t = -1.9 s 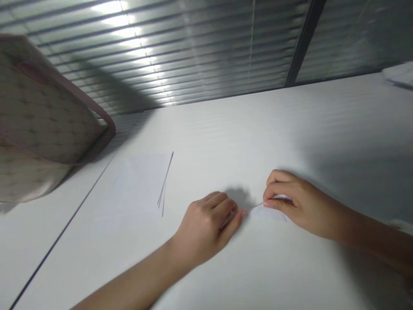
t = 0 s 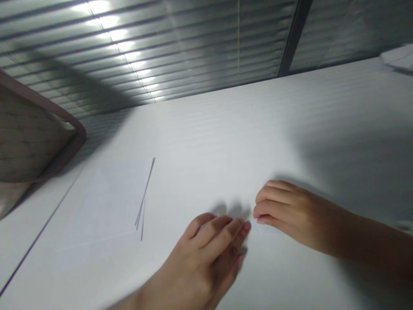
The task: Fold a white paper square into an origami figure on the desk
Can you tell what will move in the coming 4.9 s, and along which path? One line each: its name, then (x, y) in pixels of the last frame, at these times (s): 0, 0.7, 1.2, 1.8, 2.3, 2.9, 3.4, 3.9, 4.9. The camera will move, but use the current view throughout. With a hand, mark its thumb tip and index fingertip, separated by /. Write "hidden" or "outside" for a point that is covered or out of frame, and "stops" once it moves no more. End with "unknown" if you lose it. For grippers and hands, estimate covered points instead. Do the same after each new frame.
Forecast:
folded white paper: (257, 226) (263, 221) (260, 219) (262, 215) (262, 216) (262, 215) (262, 214) (262, 213) (268, 214)
left hand: (242, 254)/(255, 232) (246, 246)/(252, 232) (250, 239)/(251, 242) (258, 227)/(258, 230) (255, 220)/(254, 231) (253, 218)/(250, 230) (253, 216)/(248, 228) (250, 214)/(245, 223) (250, 214)/(245, 222)
right hand: (259, 219)/(259, 227) (278, 229)/(273, 237) (271, 217)/(275, 228) (269, 215)/(273, 223) (270, 212)/(276, 223) (270, 214)/(273, 225) (270, 213)/(275, 223) (269, 209)/(272, 219) (274, 210)/(276, 214)

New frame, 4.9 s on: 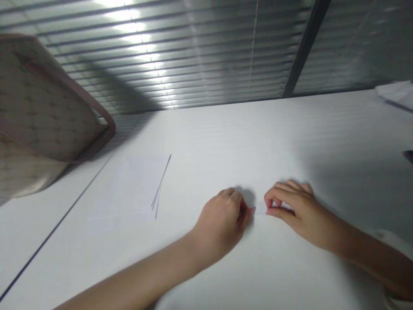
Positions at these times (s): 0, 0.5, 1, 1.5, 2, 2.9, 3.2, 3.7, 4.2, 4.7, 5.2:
folded white paper: (262, 210) (263, 207) (263, 204) (270, 201) (270, 203) (273, 201) (270, 199) (269, 198) (273, 200) (276, 200) (261, 206)
left hand: (246, 209)/(242, 215) (244, 209)/(242, 215) (248, 213)/(254, 210) (252, 218)/(267, 203) (250, 220)/(268, 205) (263, 247)/(261, 222) (270, 256)/(270, 221) (262, 246)/(271, 218) (265, 251)/(265, 227) (253, 243)/(266, 220) (250, 234)/(268, 219)
right hand: (267, 208)/(269, 212) (271, 207)/(273, 210) (273, 207)/(273, 214) (276, 204)/(280, 214) (276, 202)/(279, 211) (277, 202)/(275, 204) (275, 200)/(275, 204) (274, 201)/(273, 204) (276, 204)/(276, 196) (281, 203)/(283, 195) (269, 211)/(254, 212)

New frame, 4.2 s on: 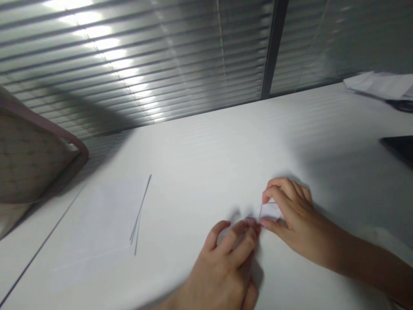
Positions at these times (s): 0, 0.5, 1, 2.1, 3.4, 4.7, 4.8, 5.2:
folded white paper: (265, 212) (268, 211) (252, 222) (241, 226) (241, 226) (237, 230) stops
left hand: (262, 273)/(260, 244) (249, 266)/(260, 236) (243, 257)/(260, 237) (231, 228)/(231, 235) (232, 226)/(228, 236) (229, 232)/(232, 237) (228, 230)/(232, 237) (227, 228)/(229, 239)
right hand: (269, 214)/(266, 207) (274, 213)/(274, 204) (262, 226)/(246, 230) (246, 223)/(249, 233) (245, 226)/(248, 231) (243, 227)/(241, 235) (243, 228)/(241, 235) (241, 229)/(244, 238)

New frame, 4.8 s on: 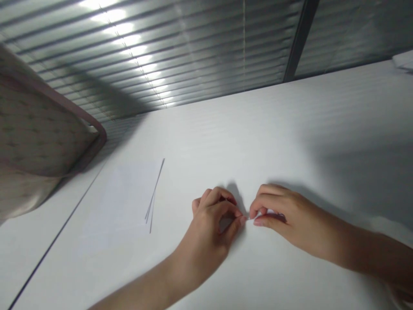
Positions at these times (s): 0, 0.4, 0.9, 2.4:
right hand: (256, 217)/(254, 224) (254, 217)/(258, 227) (263, 227)/(253, 233) (267, 237)/(252, 233)

